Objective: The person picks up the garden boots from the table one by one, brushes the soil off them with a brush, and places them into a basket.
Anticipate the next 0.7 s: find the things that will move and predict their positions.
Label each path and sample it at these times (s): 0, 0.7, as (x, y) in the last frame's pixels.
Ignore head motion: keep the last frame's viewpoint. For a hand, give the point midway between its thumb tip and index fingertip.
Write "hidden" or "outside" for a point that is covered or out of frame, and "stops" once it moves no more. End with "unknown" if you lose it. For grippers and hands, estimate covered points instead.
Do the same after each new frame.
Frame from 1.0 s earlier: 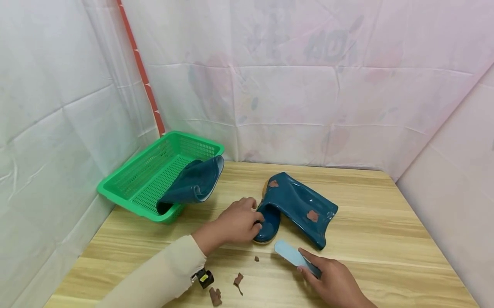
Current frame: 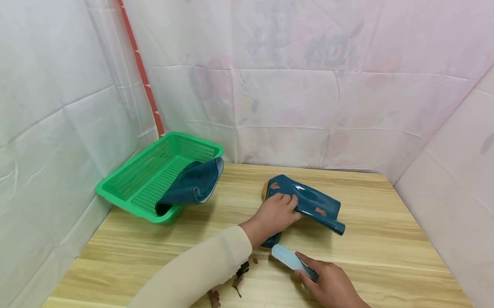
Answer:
dark teal rubber boot: (297, 198) (281, 188)
left hand: (301, 217) (290, 182)

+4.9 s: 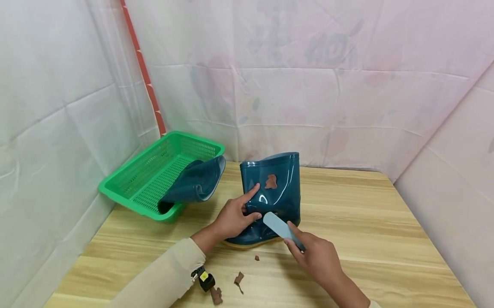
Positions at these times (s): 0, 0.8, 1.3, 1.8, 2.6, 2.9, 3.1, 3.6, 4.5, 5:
light blue scrub brush: (284, 231) (287, 230) (286, 232) (295, 225) (295, 227) (291, 231) stops
right hand: (293, 236) (296, 235) (296, 237) (304, 231) (302, 234) stops

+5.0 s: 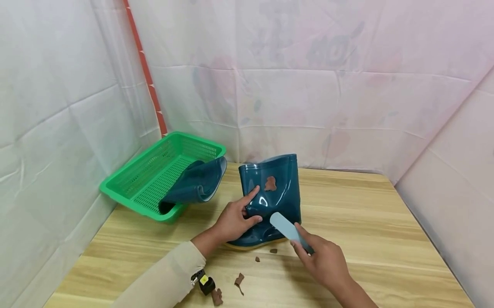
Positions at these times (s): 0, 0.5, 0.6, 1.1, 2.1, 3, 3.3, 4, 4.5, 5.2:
dark teal rubber boot: (268, 202) (272, 206) (274, 206) (270, 211) (272, 206) (272, 208) (273, 208) (275, 209) (276, 213) (262, 246)
light blue scrub brush: (291, 232) (296, 230) (298, 230) (291, 217) (284, 230) (287, 250) (292, 267) (293, 254) (297, 254) (305, 253)
left hand: (265, 203) (268, 203) (268, 202) (266, 204) (263, 204) (263, 204) (264, 204) (266, 205) (258, 206) (253, 220)
right hand: (300, 237) (306, 235) (307, 236) (299, 223) (292, 234) (295, 260) (300, 273) (300, 262) (303, 259) (313, 259)

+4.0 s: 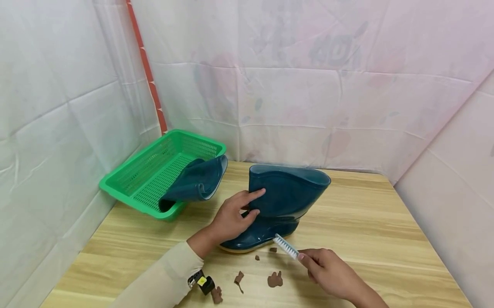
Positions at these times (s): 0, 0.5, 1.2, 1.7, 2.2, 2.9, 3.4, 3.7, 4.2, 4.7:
dark teal rubber boot: (276, 208) (277, 212) (262, 245) (260, 248) (258, 243) (254, 231) (255, 224) (254, 225) (253, 214) (259, 204)
light blue scrub brush: (293, 252) (297, 253) (305, 252) (308, 256) (314, 256) (321, 256) (322, 251) stops
left hand: (267, 204) (259, 205) (253, 219) (244, 228) (245, 230) (247, 207) (260, 236) (263, 256) (257, 231) (262, 220)
right hand: (300, 261) (303, 258) (313, 257) (315, 261) (321, 262) (328, 262) (329, 257) stops

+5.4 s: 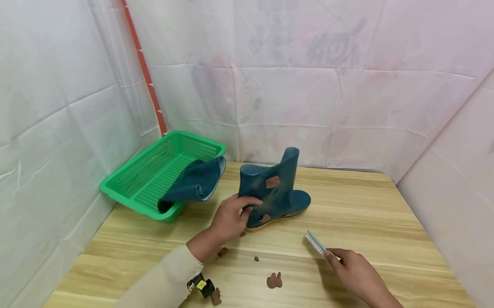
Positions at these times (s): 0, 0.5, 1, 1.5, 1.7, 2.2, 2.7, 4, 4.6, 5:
light blue scrub brush: (323, 250) (320, 248) (306, 251) (276, 237) (275, 238) (272, 244) (274, 242) (270, 251) (272, 243) (271, 242)
right hand: (330, 255) (327, 252) (312, 257) (284, 242) (282, 243) (280, 247) (282, 246) (277, 252) (278, 247) (277, 246)

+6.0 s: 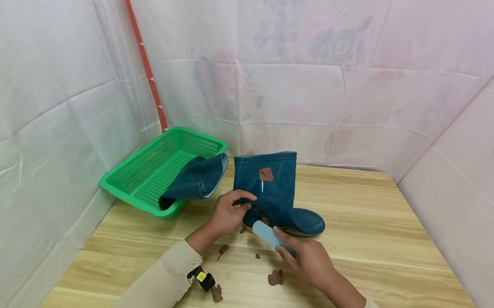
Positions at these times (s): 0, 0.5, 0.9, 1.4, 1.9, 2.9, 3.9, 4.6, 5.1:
light blue scrub brush: (273, 238) (272, 241) (268, 247) (271, 240) (270, 238) (274, 239) (274, 243) (291, 249) (301, 249)
right hand: (279, 243) (278, 245) (275, 249) (276, 244) (277, 243) (280, 242) (279, 247) (298, 252) (309, 252)

